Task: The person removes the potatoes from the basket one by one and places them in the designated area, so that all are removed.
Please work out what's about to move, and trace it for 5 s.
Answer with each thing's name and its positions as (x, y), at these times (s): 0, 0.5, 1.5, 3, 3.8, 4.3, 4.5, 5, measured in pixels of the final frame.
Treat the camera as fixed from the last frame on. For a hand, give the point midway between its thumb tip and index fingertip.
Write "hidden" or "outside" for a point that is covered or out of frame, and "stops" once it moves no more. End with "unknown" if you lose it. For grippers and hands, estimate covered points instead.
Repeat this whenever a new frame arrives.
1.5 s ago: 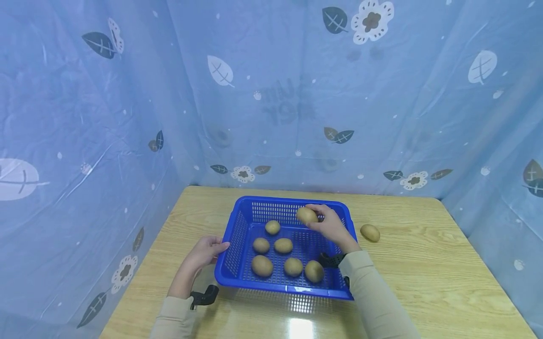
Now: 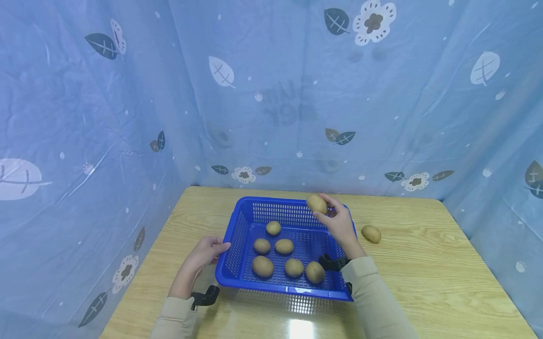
oval potato: (317, 204) (324, 201) (366, 196) (395, 226) (394, 232) stops
right hand: (318, 204) (326, 200) (369, 195) (400, 224) (400, 231) stops

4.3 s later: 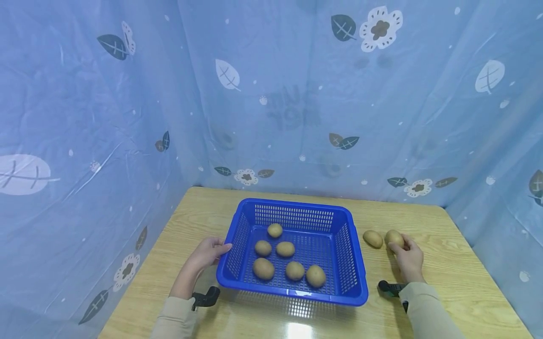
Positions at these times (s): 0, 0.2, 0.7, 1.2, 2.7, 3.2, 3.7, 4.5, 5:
right hand: (401, 239) (401, 239) (400, 239) (400, 240) (412, 240) (413, 241) (416, 237) (396, 213) (382, 206)

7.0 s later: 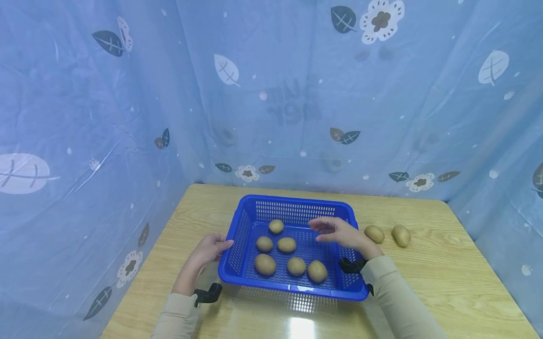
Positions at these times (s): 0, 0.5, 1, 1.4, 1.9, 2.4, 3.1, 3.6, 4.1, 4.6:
oval potato: (317, 271) (317, 271) (317, 271) (317, 271) (317, 271) (317, 271) (317, 272) (319, 272) (318, 269) (314, 257)
right hand: (314, 232) (313, 244) (316, 256) (317, 264) (318, 268) (318, 271) (318, 274) (321, 275) (320, 272) (316, 261)

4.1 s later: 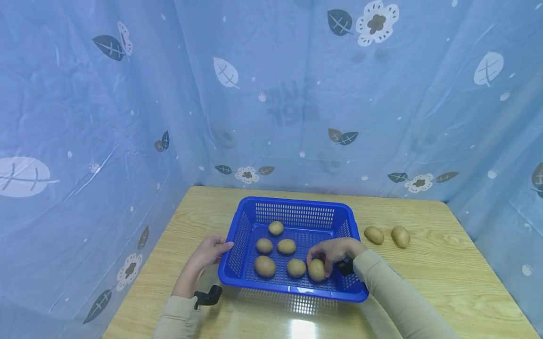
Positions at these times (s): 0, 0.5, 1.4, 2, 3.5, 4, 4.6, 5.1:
oval potato: (317, 270) (313, 259) (312, 224) (319, 211) (365, 196) (382, 200) (399, 212) (415, 224)
right hand: (320, 273) (316, 263) (312, 227) (320, 212) (369, 195) (386, 199) (404, 211) (421, 221)

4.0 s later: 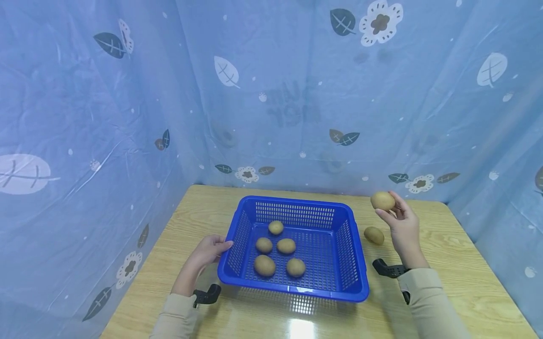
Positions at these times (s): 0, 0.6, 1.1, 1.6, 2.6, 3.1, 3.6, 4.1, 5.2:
oval potato: (383, 202) (399, 213) (415, 225) (422, 234) (422, 239) stops
right hand: (387, 200) (404, 212) (421, 223) (431, 233) (428, 239) (428, 237) (429, 238) (432, 240) (440, 230)

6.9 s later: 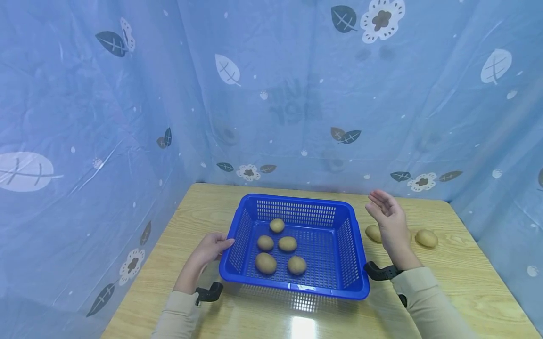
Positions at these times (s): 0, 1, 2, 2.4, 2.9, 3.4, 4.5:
right hand: (374, 197) (330, 197) (295, 235) (296, 251) (296, 258) (298, 263) (297, 268)

